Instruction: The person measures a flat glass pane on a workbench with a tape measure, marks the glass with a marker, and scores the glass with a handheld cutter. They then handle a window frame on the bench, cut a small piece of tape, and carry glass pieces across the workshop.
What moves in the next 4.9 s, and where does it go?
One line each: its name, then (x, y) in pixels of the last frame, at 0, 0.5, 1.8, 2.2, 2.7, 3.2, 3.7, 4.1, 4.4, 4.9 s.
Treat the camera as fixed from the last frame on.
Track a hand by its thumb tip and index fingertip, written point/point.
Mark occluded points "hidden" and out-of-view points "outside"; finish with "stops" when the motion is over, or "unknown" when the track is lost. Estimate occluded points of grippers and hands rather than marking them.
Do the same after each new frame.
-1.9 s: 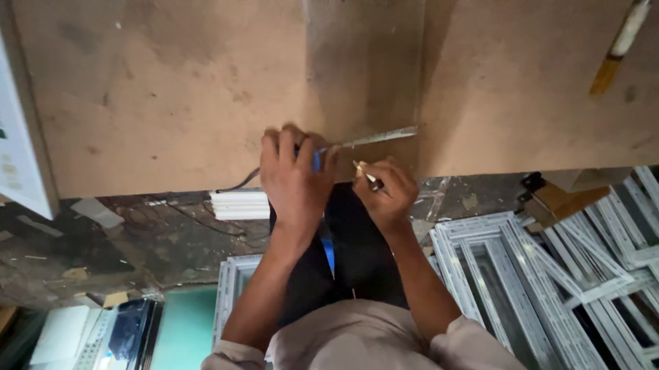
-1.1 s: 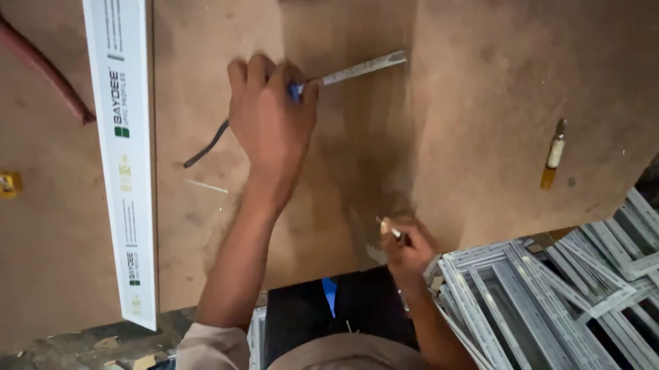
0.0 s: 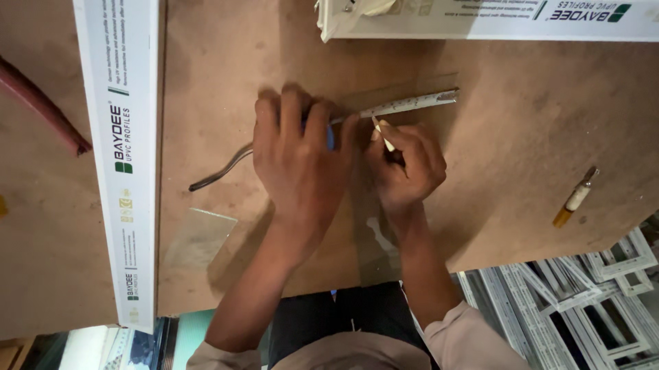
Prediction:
blue tape measure: (319, 134) (320, 133) (320, 130) (287, 223) (256, 238) (247, 239) stops
short white marker pencil: (384, 137) (384, 136) (421, 140) (495, 152) (570, 118) stops
glass cutter with amber handle: (576, 197) (576, 197) (576, 197) (576, 197) (573, 170) (426, 238) (398, 287) (409, 299) (403, 308) (387, 302)
long white uPVC profile strip: (124, 149) (124, 149) (124, 149) (124, 149) (124, 149) (120, 190) (343, 167) (346, 184) (352, 212) (356, 223)
left hand: (349, 113)/(332, 110) (349, 115)/(332, 113) (347, 111)/(329, 105) (311, 195)/(297, 190) (261, 204)/(229, 193) (174, 217)/(95, 226) (373, 185)/(316, 165) (355, 228)/(348, 189) (359, 244)/(346, 186) (362, 254)/(350, 193)
right hand: (379, 129)/(384, 125) (379, 127)/(384, 125) (414, 129)/(417, 123) (479, 153)/(485, 138) (561, 172)/(585, 170) (413, 235)/(418, 225) (377, 289)/(388, 273) (403, 303)/(407, 273) (397, 305)/(396, 281) (377, 294)/(382, 277)

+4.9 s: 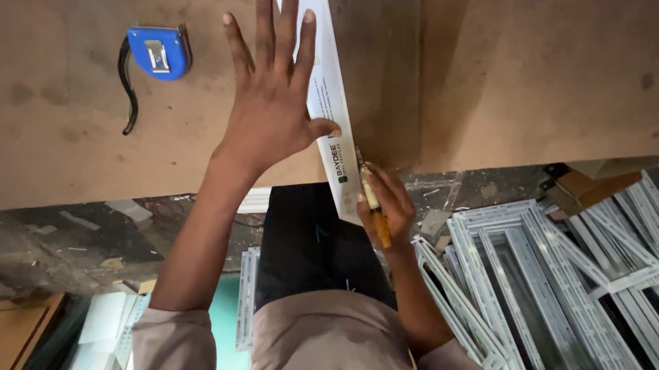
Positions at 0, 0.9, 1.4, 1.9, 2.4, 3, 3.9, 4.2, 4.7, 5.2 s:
glass cutter with amber handle: (372, 199) (371, 199) (373, 198) (376, 200) (373, 200) (373, 195) outside outside outside outside
long white uPVC profile strip: (321, 72) (320, 60) (315, 33) (317, 35) (318, 38) (315, 29) (306, 4) (308, 6) stops
left hand: (338, 133)/(305, 14) (340, 136)/(304, 14) (339, 138)/(307, 16) (340, 138)/(306, 14) (343, 137)/(306, 13) (342, 136)/(308, 15) (343, 139)/(316, 28) (344, 140)/(319, 33) stops
right hand: (361, 193)/(367, 170) (361, 192)/(366, 168) (362, 193)/(368, 168) (366, 196)/(371, 171) (363, 195)/(368, 170) (363, 187)/(367, 164) outside outside outside outside

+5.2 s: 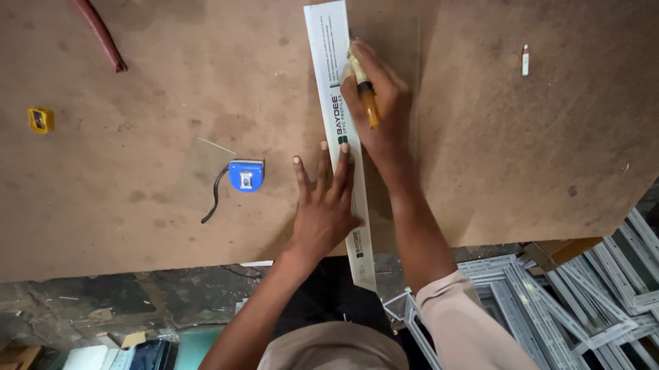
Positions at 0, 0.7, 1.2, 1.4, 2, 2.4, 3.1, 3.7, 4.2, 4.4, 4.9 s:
glass cutter with amber handle: (361, 80) (366, 139) (374, 221) (376, 242) (376, 281) (386, 277) (401, 271) (392, 260) (386, 267) stops
long white uPVC profile strip: (343, 142) (345, 146) (351, 171) (357, 186) (367, 214) (367, 228) (305, 289) stops
clear rectangular glass pane: (389, 132) (389, 132) (389, 132) (389, 132) (389, 132) (389, 132) (363, 159) (367, 169) (366, 175) (366, 179) (367, 186)
left hand: (360, 227)/(348, 159) (359, 221)/(347, 154) (358, 212)/(345, 148) (361, 217)/(344, 145) (356, 210)/(338, 138) (351, 208)/(336, 139) (369, 279)/(363, 246) (361, 241)/(361, 246) (359, 247)/(356, 253) stops
right hand: (352, 73)/(358, 46) (357, 132)/(360, 108) (365, 216)/(368, 195) (366, 236)/(370, 215) (369, 270)/(372, 256) (378, 280)/(379, 279) (421, 258)/(393, 252) (414, 237)/(387, 234) (397, 240)/(386, 243) (397, 244)/(382, 245) (398, 241)/(376, 244)

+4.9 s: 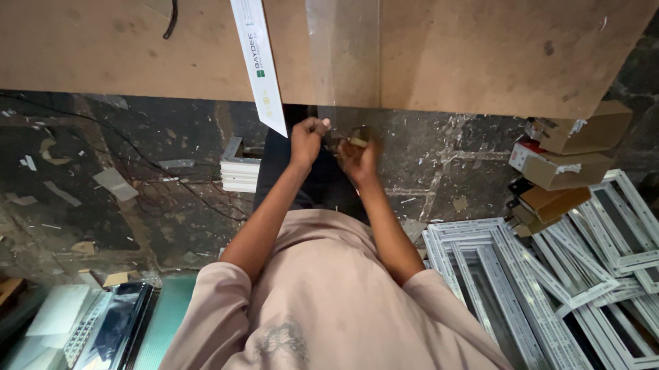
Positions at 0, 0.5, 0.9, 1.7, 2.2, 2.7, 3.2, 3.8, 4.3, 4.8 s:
glass cutter with amber handle: (359, 142) (358, 144) (362, 144) (383, 147) (446, 73) outside (540, 3) stops
clear rectangular glass pane: (344, 53) (345, 41) (355, 35) outside outside outside (345, 36) outside outside outside
narrow clear glass strip: hidden hidden (320, 39) (299, 5) outside outside stops
left hand: (333, 112)/(330, 124) (328, 102)/(332, 113) (326, 107)/(332, 118) (301, 101)/(297, 91) (302, 91)/(282, 73) (359, 104)/(359, 112) (328, 117)/(320, 107) (304, 17)/(309, 9) outside outside
right hand: (373, 114)/(350, 116) (365, 113)/(345, 105) (358, 108)/(345, 113) (375, 119)/(370, 122) (432, 65)/(442, 54) outside (518, 53)/(505, 51) outside outside outside

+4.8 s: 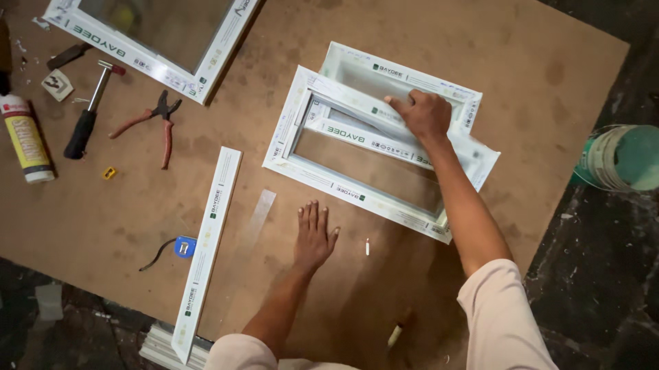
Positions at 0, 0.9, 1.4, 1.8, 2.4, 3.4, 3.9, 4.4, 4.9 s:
clear rectangular glass pane: (396, 115) (389, 126) (388, 106) (385, 113) (378, 150) stops
right hand: (386, 101)/(413, 111) (368, 114)/(396, 122) (364, 99)/(397, 107) (367, 105)/(393, 111) (360, 148)/(371, 116) (370, 151)/(385, 128) (386, 129)/(399, 122) (395, 141)/(407, 129) (392, 149)/(405, 133)

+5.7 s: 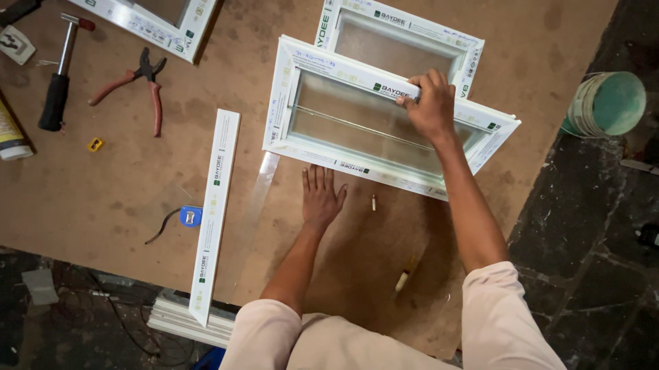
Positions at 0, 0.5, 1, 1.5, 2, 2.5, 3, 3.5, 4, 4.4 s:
glass cutter with amber handle: (404, 279) (404, 279) (404, 279) (404, 279) (404, 279) (403, 274) (314, 293) (273, 301) (266, 305) (246, 298)
narrow clear glass strip: (254, 211) (254, 211) (254, 211) (254, 211) (254, 211) (245, 234) (249, 227) (246, 237) (241, 237) (238, 246)
left hand: (347, 185)/(328, 162) (342, 186)/(322, 166) (343, 186)/(325, 165) (346, 183)/(328, 163) (304, 223)/(294, 208) (225, 286)/(238, 292) (234, 275)/(238, 283) (237, 284)/(242, 287) stops
right hand: (397, 101)/(409, 89) (387, 110)/(401, 80) (383, 105)/(397, 72) (358, 153)/(367, 136) (369, 260)/(378, 249) (394, 264)/(412, 253) (328, 285)/(323, 265) (283, 271)/(282, 275) (271, 281)/(268, 277) (258, 280)/(254, 275)

